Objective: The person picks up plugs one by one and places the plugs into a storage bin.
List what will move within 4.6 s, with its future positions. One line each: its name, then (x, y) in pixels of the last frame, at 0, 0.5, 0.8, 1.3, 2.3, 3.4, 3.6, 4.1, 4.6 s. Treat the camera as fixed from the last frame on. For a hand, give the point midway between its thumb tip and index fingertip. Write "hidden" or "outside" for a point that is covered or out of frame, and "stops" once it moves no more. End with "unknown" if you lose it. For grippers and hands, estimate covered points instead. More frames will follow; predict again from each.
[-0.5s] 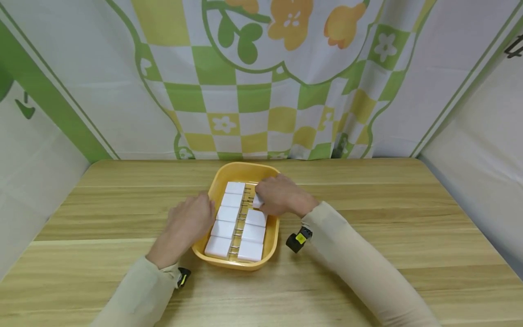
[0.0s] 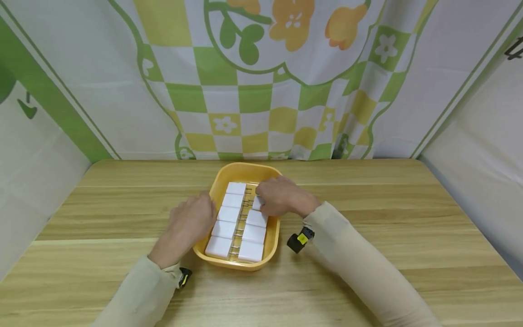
white square plug: hidden hidden hidden (348, 242) (346, 242) (316, 213) (295, 198) (263, 183) (260, 186)
right hand: (257, 204) (254, 202) (256, 192) (290, 201) (333, 244) (301, 214) (283, 200) (252, 184) (252, 188)

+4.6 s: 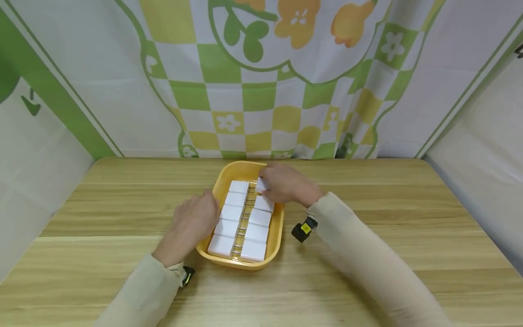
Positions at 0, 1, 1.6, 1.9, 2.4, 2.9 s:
right hand: (254, 187) (259, 196) (260, 195) (260, 195) (264, 181) unknown

